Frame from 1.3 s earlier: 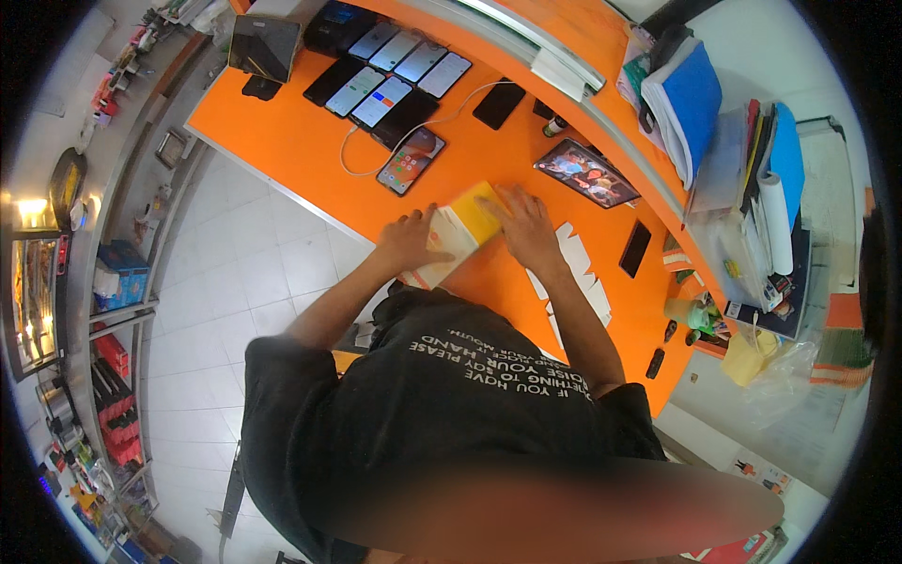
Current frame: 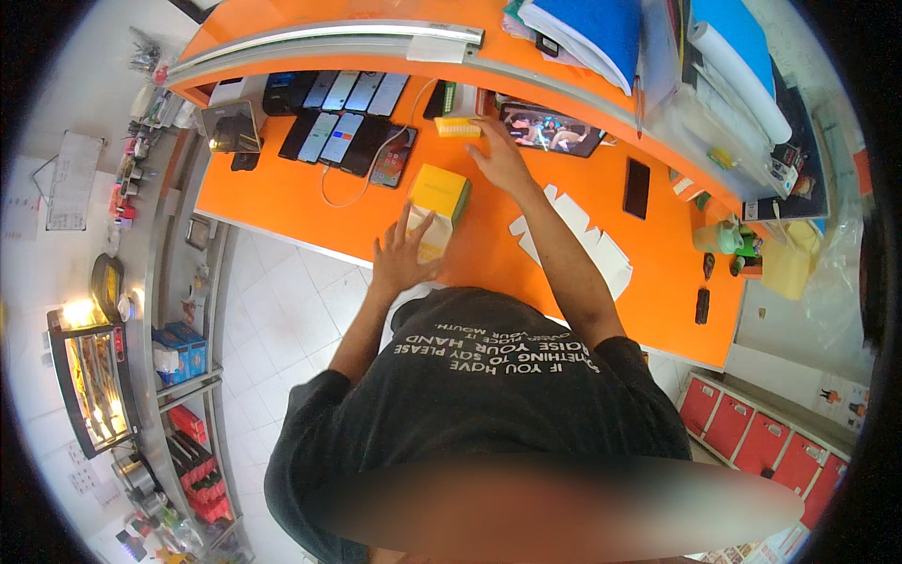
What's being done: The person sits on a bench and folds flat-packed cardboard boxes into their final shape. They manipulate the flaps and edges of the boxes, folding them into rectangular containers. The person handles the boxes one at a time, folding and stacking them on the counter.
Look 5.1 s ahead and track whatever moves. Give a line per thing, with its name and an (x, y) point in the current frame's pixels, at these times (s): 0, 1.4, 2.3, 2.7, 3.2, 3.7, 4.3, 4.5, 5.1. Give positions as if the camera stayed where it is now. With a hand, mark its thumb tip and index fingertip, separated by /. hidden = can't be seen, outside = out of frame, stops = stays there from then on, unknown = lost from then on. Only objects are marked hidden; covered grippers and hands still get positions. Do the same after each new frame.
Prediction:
stack of folded yellow, green and cream boxes: (435, 211) (425, 218) (425, 179) (423, 175) (412, 184) stops
stack of flat white box blanks: (578, 248) (578, 248) (565, 249) (567, 248) (577, 242) (587, 268) (584, 236) (557, 305) (554, 266)
folded yellow and green box: (458, 113) (427, 208) (427, 171) (428, 168) (422, 177) stops
left hand: (438, 261)/(425, 219) (409, 220)/(387, 208) (442, 214)/(397, 182) (441, 207)/(397, 178) (533, 218)/(524, 194) (543, 246)/(531, 224) (543, 254)/(536, 231) (527, 259)/(530, 252) (538, 264)/(535, 261)
right hand: (467, 155)/(473, 122) (435, 188)/(441, 156) (591, 261)/(620, 230) (592, 266)/(614, 252) (615, 257)/(618, 248) (601, 275)/(596, 265) (594, 262)/(589, 251) (580, 275)/(575, 264) (570, 264)/(565, 264)

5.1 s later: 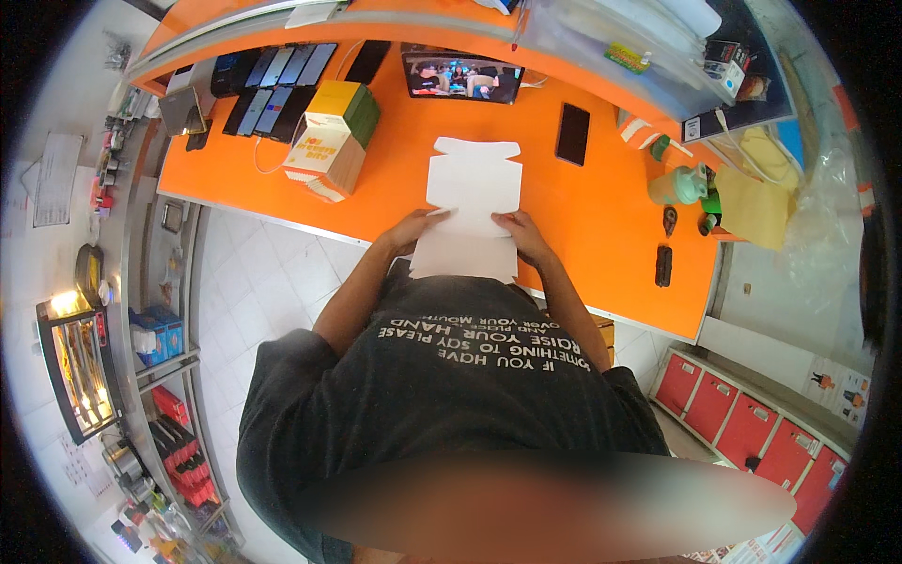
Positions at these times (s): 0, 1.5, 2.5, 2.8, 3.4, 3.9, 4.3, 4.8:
printed 'joy in every bite' box: hidden hidden (392, 160) (331, 139) (201, 272) (185, 314) (200, 342) (200, 369)
left hand: (453, 213)/(456, 213) (412, 217)/(405, 207) (455, 197)/(465, 168) (395, 191)/(396, 160) (220, 258)/(207, 237) (172, 299)/(165, 296) (182, 329)/(179, 334) (189, 346)/(193, 351)
right hand: (493, 214)/(492, 216) (528, 210)/(533, 197) (491, 202)/(482, 191) (436, 194)/(430, 189) (210, 240)/(206, 233) (178, 266)/(170, 269) (172, 303)/(166, 313) (195, 332)/(185, 347)

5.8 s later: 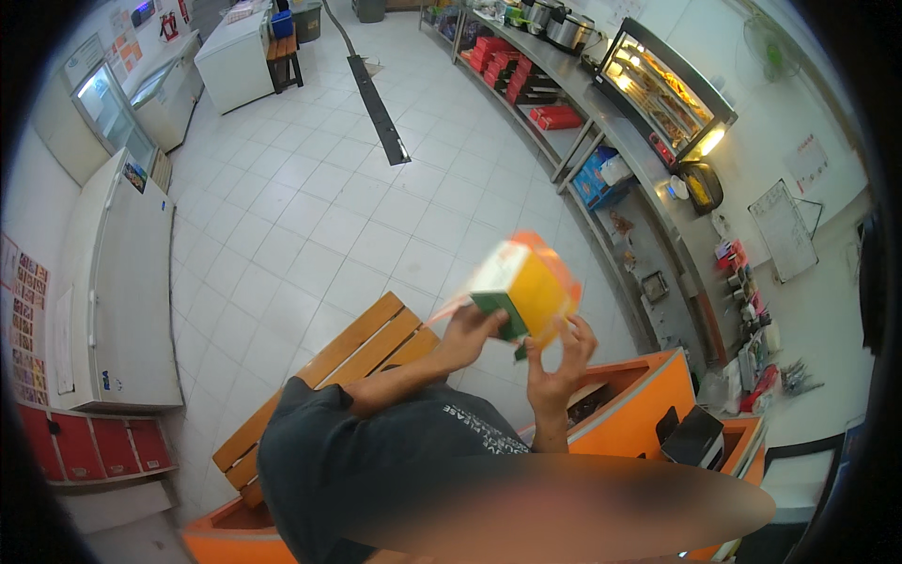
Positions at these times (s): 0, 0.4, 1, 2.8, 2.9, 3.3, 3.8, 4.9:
printed 'joy in every bite' box: (519, 289) (515, 284) (481, 304) (558, 314) (563, 316) (535, 410) (403, 507) (325, 525)
left hand: (504, 316)/(510, 306) (505, 337)/(508, 313) (503, 345)/(503, 322) (543, 306)/(554, 316) (546, 311)/(556, 320) (531, 393)/(534, 397) (365, 491)/(382, 492) (318, 509)/(323, 516)
right hand: (537, 336)/(557, 316) (535, 348)/(569, 329) (515, 367)/(520, 345) (543, 360)/(556, 352) (541, 357)/(555, 351) (493, 425)/(503, 434) (346, 501)/(339, 511) (311, 532)/(337, 558)

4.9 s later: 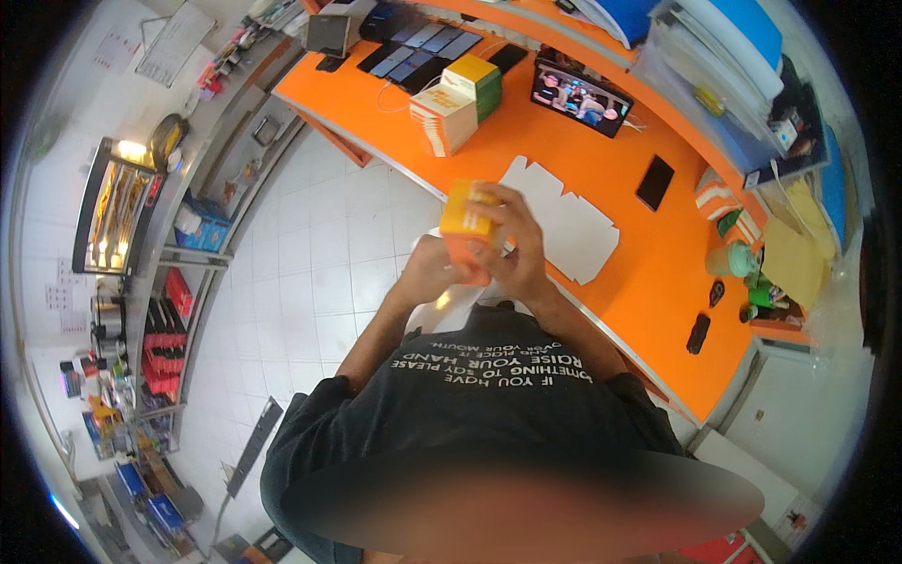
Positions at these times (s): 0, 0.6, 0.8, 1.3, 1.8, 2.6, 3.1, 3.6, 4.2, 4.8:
printed 'joy in every bite' box: (465, 247) (423, 212) (377, 217) (344, 234) (383, 218) (367, 222) (331, 262) (347, 245) (318, 226) (329, 217)
left hand: (472, 268)/(481, 259) (439, 248)/(441, 233) (411, 262)/(403, 234) (361, 236)/(356, 217) (408, 220)/(394, 198) (355, 227)/(364, 209) (321, 290)/(326, 269) (344, 269)/(341, 252) (318, 238)/(304, 230) (347, 204)/(355, 190)
right hand: (467, 253)/(471, 206) (487, 228)/(491, 207) (431, 232)/(429, 212) (375, 226)/(374, 213) (414, 206)/(408, 198) (420, 221)/(417, 183) (365, 250)/(355, 233) (355, 219)/(357, 215) (395, 237)/(372, 210) (382, 181)/(369, 166)

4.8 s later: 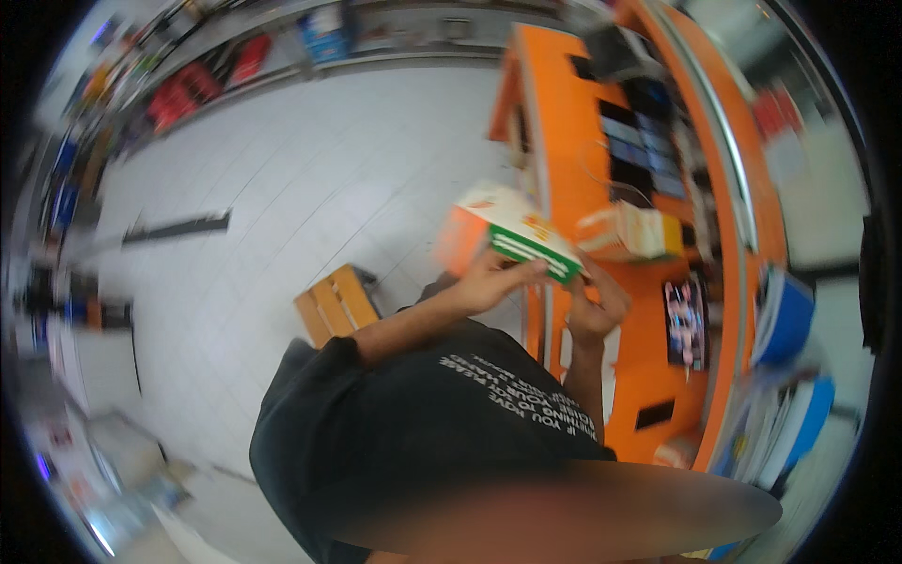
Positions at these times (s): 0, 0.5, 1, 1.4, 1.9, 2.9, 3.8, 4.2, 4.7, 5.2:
printed 'joy in every bite' box: (505, 235) (598, 176) (647, 149) (649, 143) (666, 168) (728, 281) (691, 249) (611, 164) (496, 226) (546, 245)
left hand: (537, 259)/(550, 251) (592, 250)/(600, 242) (615, 245)/(628, 227) (611, 235)/(626, 222) (610, 245)/(627, 236) (650, 236)/(651, 262) (622, 294)/(639, 286) (565, 175)/(575, 180) (492, 193)/(495, 173) (505, 235)/(506, 212)
right hand: (571, 271)/(580, 253) (615, 248)/(626, 241) (631, 250)/(638, 246) (624, 238)/(634, 233) (623, 254)/(633, 246) (636, 298)/(648, 290) (630, 296)/(649, 294) (609, 212)/(635, 202) (534, 193)/(532, 180) (577, 259)/(595, 226)

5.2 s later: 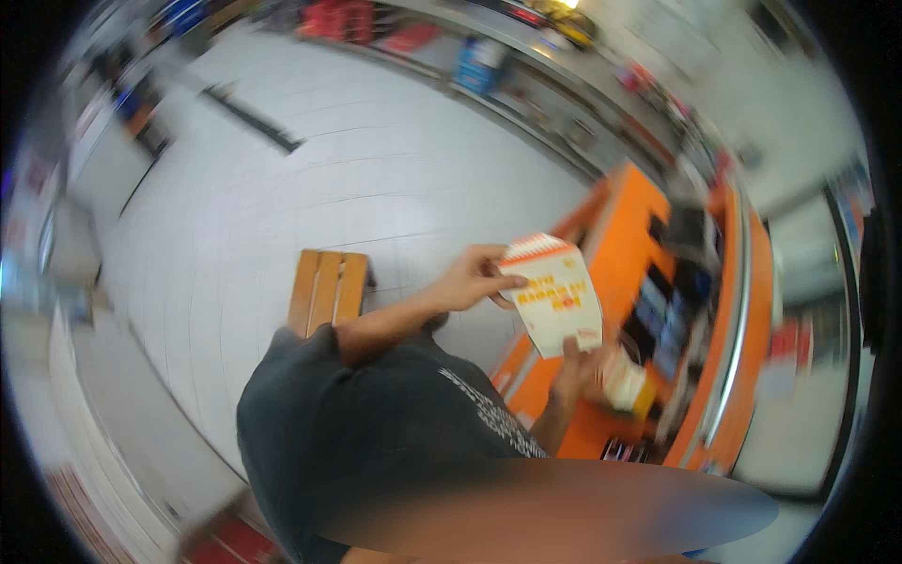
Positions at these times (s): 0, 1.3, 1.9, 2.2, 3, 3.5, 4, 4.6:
stack of flat white box blanks: (532, 461) (532, 461) (536, 463) (531, 460) (560, 472) stops
printed 'joy in every bite' box: (554, 293) (622, 363) (633, 360) stops
printed 'joy in every bite' box: hidden hidden hidden hidden (565, 448) (590, 311) (544, 340) (538, 340)
left hand: (522, 279)/(531, 264) (582, 366)/(618, 335) (534, 415)/(573, 403) (501, 401)/(537, 391) (514, 426)/(529, 419) (564, 362)/(579, 348) (540, 367)/(558, 348) (540, 373)/(555, 359)
right hand: (564, 337)/(592, 319) (557, 414)/(588, 419) (493, 468)/(518, 484) (513, 469)/(526, 468) (565, 494)/(576, 482) (578, 405)/(583, 400) (571, 409)/(578, 408) (565, 398)/(569, 391)

